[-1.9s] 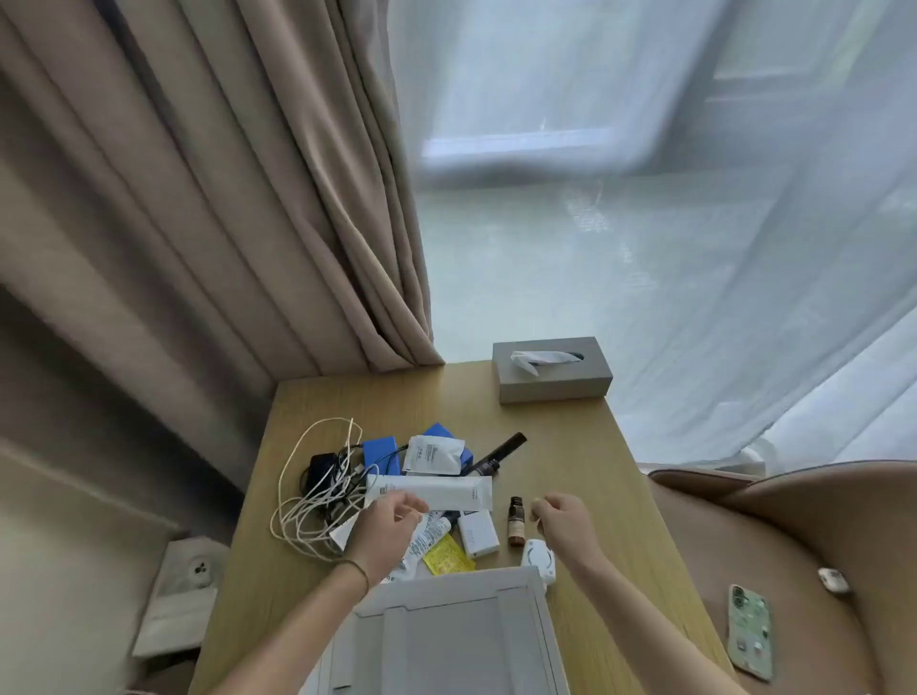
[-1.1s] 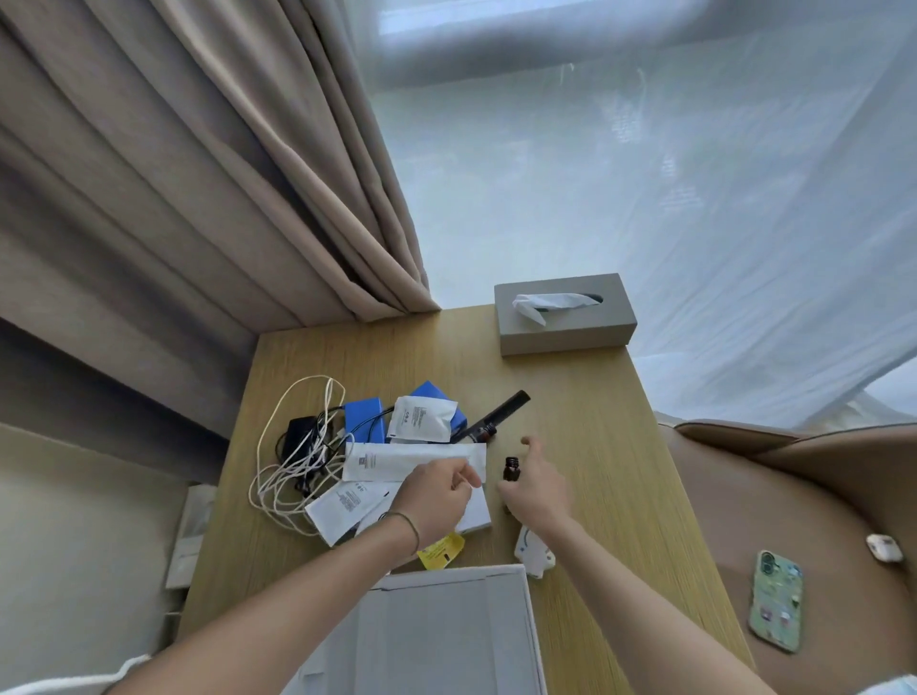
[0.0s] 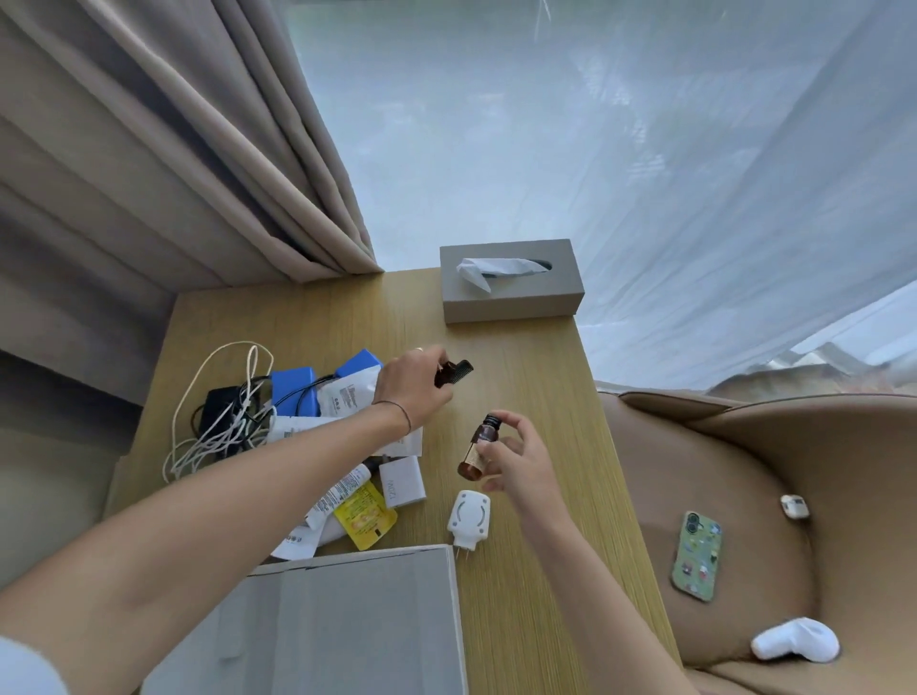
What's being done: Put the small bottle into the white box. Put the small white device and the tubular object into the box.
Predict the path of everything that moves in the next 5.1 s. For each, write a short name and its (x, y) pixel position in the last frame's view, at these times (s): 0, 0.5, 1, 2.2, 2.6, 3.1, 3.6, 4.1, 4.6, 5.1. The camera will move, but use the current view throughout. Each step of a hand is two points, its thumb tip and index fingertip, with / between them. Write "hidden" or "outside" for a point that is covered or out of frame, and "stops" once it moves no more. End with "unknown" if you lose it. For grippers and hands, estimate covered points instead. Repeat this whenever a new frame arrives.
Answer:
small brown bottle: (480, 449) (432, 520) (362, 686) outside stops
small brown bottle: (443, 373) (394, 461) (294, 645) outside outside stops
rounded white plug-in device: (468, 519) (468, 519) (468, 519) (468, 519) (468, 519) (468, 519) (468, 516) (484, 495) (472, 517) (440, 563)
left hand: (448, 381)/(445, 366) (400, 443)/(399, 415) (303, 624)/(303, 594) outside/(381, 677) outside/(391, 693) (337, 625)/(346, 628) (353, 534)/(363, 524) (398, 489)/(409, 473) (409, 495)/(418, 460) (396, 511)/(394, 443)
right hand: (479, 445)/(486, 416) (433, 517)/(431, 473) (351, 677)/(359, 637) (371, 663)/(380, 629) (375, 627)/(364, 613) (480, 523)/(462, 503) (459, 513)/(490, 493) (471, 476)/(473, 464) (459, 491)/(464, 479) (438, 527)/(423, 524)

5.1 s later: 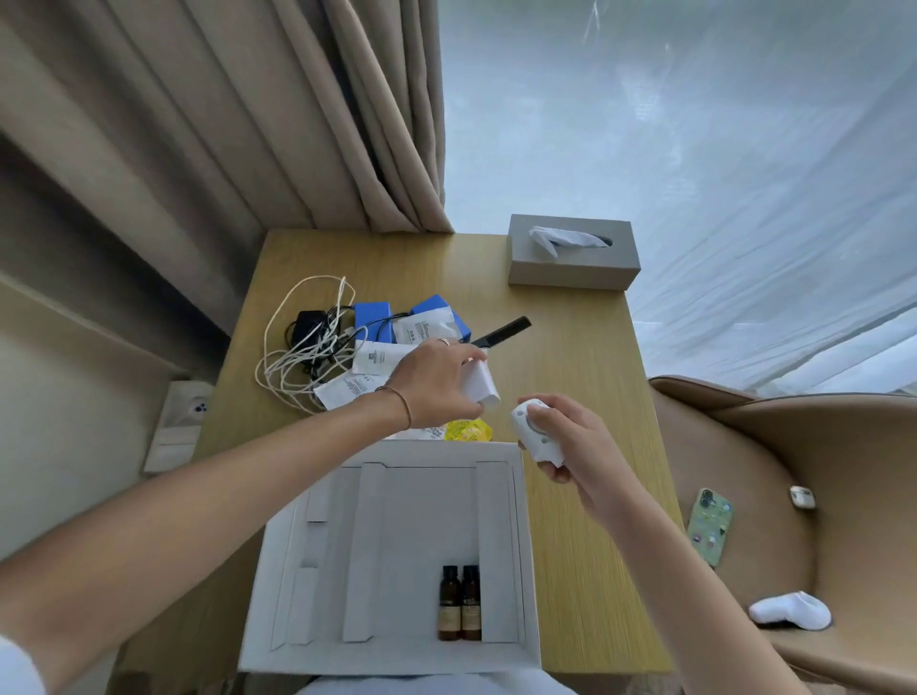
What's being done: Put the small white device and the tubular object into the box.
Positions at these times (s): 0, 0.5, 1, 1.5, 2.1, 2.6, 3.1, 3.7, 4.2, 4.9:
rounded white plug-in device: (537, 431) (483, 484) (464, 509) (445, 513) (393, 596) (379, 611) stops
square white charger: (479, 383) (422, 511) (428, 596) (419, 613) stops
small white tube with black cap: (412, 428) (412, 428) (412, 428) (412, 428) (412, 428) (412, 428) (412, 428) (412, 428) (412, 428) (460, 377)
left hand: (484, 407)/(482, 356) (422, 546)/(437, 478) (412, 617)/(431, 567) (440, 588)/(441, 577) (322, 517)/(345, 508) (314, 511)/(338, 504) (319, 515)/(342, 506) (336, 469)/(356, 459) (351, 402)/(370, 399) (399, 398)/(414, 401)
right hand: (530, 413)/(514, 411) (472, 465)/(474, 458) (456, 490)/(450, 483) (436, 508)/(448, 494) (387, 582)/(398, 572) (350, 586)/(389, 586) (369, 578)/(395, 582) (381, 458)/(378, 469) (456, 400)/(434, 402) (483, 406)/(481, 397)

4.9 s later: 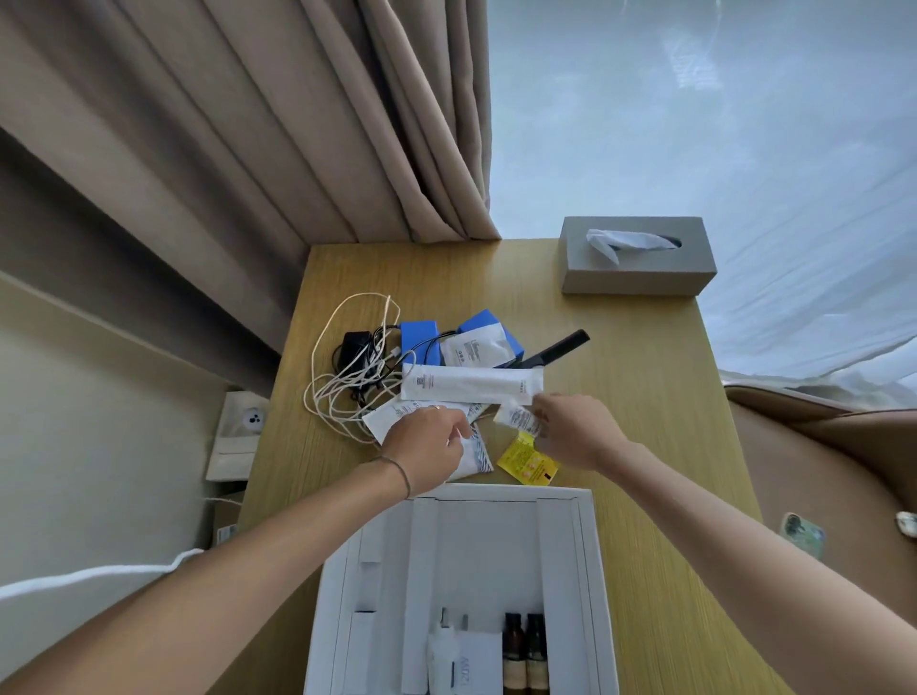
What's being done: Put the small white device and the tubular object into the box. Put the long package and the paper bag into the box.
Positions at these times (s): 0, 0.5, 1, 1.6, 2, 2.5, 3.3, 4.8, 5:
small white tube with black cap: (520, 418) (587, 428) (609, 444) (516, 570) (515, 554) (528, 578) (530, 560) stops
yellow sachet: (527, 460) (539, 465) (540, 443) (442, 471) (439, 546) (476, 556) (496, 582) stops
long white package with logo: (471, 384) (471, 384) (471, 384) (471, 384) (471, 384) (471, 384) (471, 384) (506, 408) (506, 423)
small white paper sachet: (387, 418) (387, 418) (387, 418) (387, 418) (387, 418) (387, 418) (387, 418) (418, 405) (423, 400)
left hand: (451, 434)/(467, 435) (524, 477)/(540, 438) (536, 451)/(537, 435) (452, 476)/(450, 457) (440, 552)/(444, 546) (465, 559)/(483, 542) (497, 563)/(504, 547) (419, 446)/(419, 400) (406, 425)/(418, 396)
right hand: (541, 437)/(538, 426) (578, 445)/(585, 439) (587, 450)/(592, 437) (507, 566)/(511, 528) (513, 541)/(521, 516) (536, 552)/(531, 526) (533, 466)/(524, 454) (498, 408)/(490, 399) (491, 407)/(488, 407)

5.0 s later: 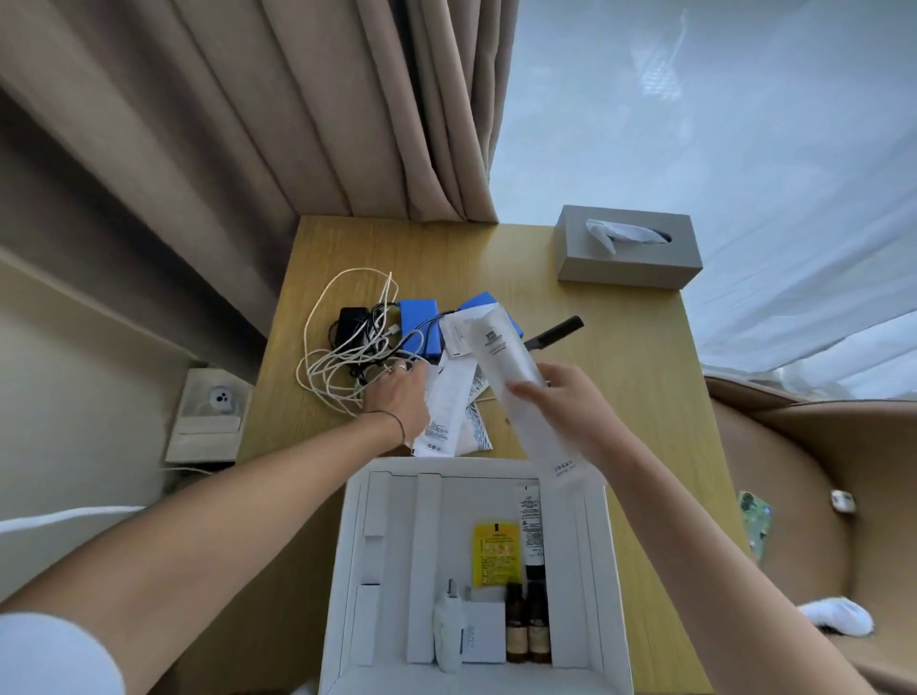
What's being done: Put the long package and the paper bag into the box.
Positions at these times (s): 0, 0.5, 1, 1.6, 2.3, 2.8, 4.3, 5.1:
long white package with logo: (527, 397) (539, 485) (527, 537) (532, 537) (533, 559) stops
small white paper sachet: (427, 377) (419, 359) (443, 457) (458, 522) (486, 516) (471, 542) stops
small white paper sachet: (457, 332) (457, 332) (457, 332) (457, 332) (457, 332) (457, 332) (491, 317) (480, 323)
left hand: (410, 401)/(421, 373) (397, 379)/(407, 347) (438, 460)/(435, 454) (456, 528)/(451, 507) (482, 514)/(483, 490) (506, 517)/(518, 496) (430, 382)/(434, 375) (479, 400)/(440, 369)
right hand: (511, 382)/(505, 382) (526, 470)/(514, 453) (525, 548)/(526, 533) (543, 555)/(546, 564) (560, 564)/(566, 593) (548, 509)/(562, 544) (487, 343)/(478, 315) (505, 340)/(494, 337)

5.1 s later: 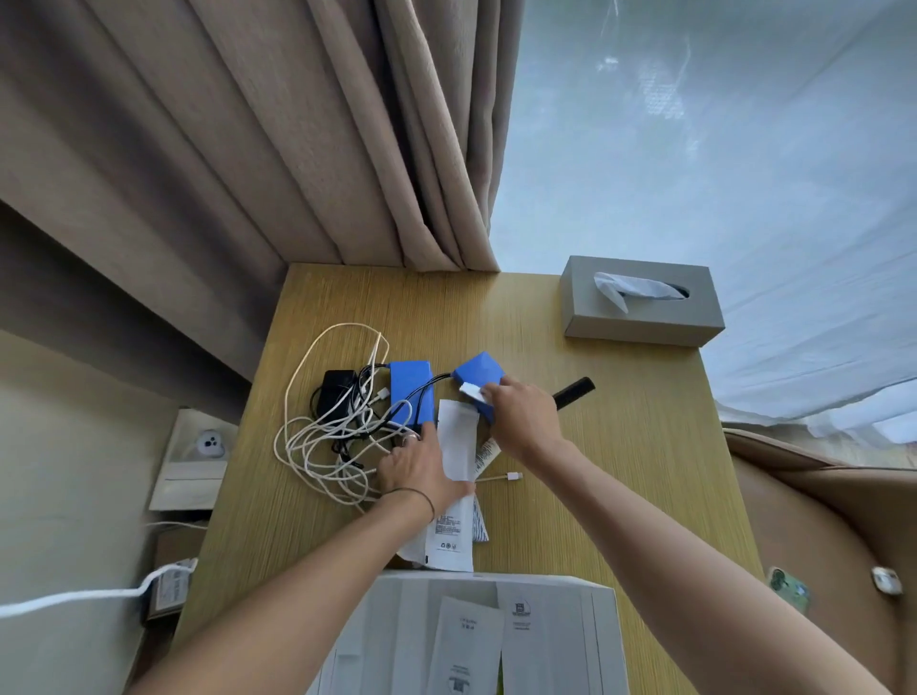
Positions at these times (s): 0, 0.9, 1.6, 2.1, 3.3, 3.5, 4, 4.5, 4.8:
long white package: (454, 484) (419, 435) (333, 586) (326, 634) (489, 660) (493, 660) (483, 680) stops
small white paper sachet: (477, 394) (546, 489) (475, 693) (457, 643) (453, 660) stops
small white tube with black cap: (487, 454) (487, 454) (487, 454) (487, 454) (487, 454) (487, 454) (487, 454) (466, 474) (470, 468)
left hand: (475, 484)/(431, 444) (426, 477)/(425, 452) (336, 623)/(329, 628) (322, 681)/(316, 684) (495, 689)/(487, 669) (494, 683)/(496, 665) (468, 637)/(476, 631) (435, 532)/(448, 523) (420, 517)/(436, 511)
right hand: (505, 413)/(493, 408) (533, 461)/(534, 470) (486, 675)/(466, 651) (459, 642)/(462, 614) (569, 642)/(552, 616) (566, 644)/(549, 630) (539, 528)/(518, 523) (502, 465)/(483, 460) (496, 467)/(484, 463)

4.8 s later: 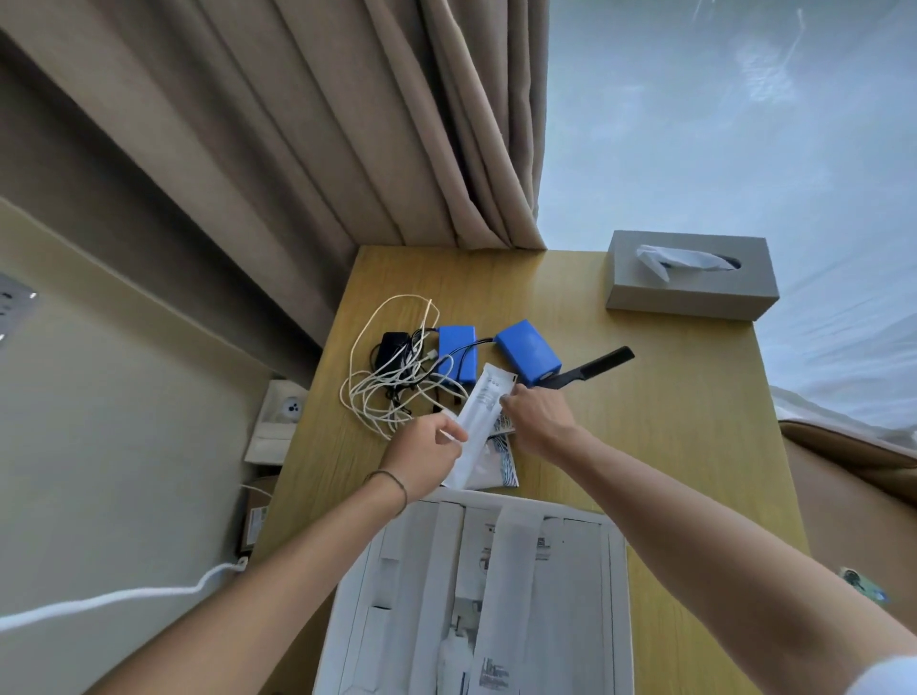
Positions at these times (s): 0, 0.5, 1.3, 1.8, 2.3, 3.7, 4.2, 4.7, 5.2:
small white tube with black cap: (506, 421) (565, 412) (554, 454) (468, 553) (457, 559) hidden (460, 558) stops
long white package with printed text: (477, 421) (477, 418) (470, 395) (403, 395) (380, 513) (519, 620) stops
clear packet with blue print: (493, 463) (493, 463) (493, 463) (493, 463) (493, 463) (493, 463) (493, 463) (467, 467) (485, 430)
left hand: (452, 445)/(466, 441) (474, 421)/(466, 406) (467, 411)/(463, 406) (401, 399)/(403, 388) (379, 496)/(392, 493) (480, 569)/(499, 547) (418, 464)/(434, 456) (392, 441)/(403, 438) (411, 427)/(426, 426)
right hand: (528, 420)/(518, 416) (560, 418)/(562, 410) (538, 433)/(531, 455) (465, 572)/(455, 562) (456, 558)/(470, 583) (543, 508)/(534, 510) (488, 441)/(474, 437) (470, 473)/(463, 433) (484, 448)/(483, 417)

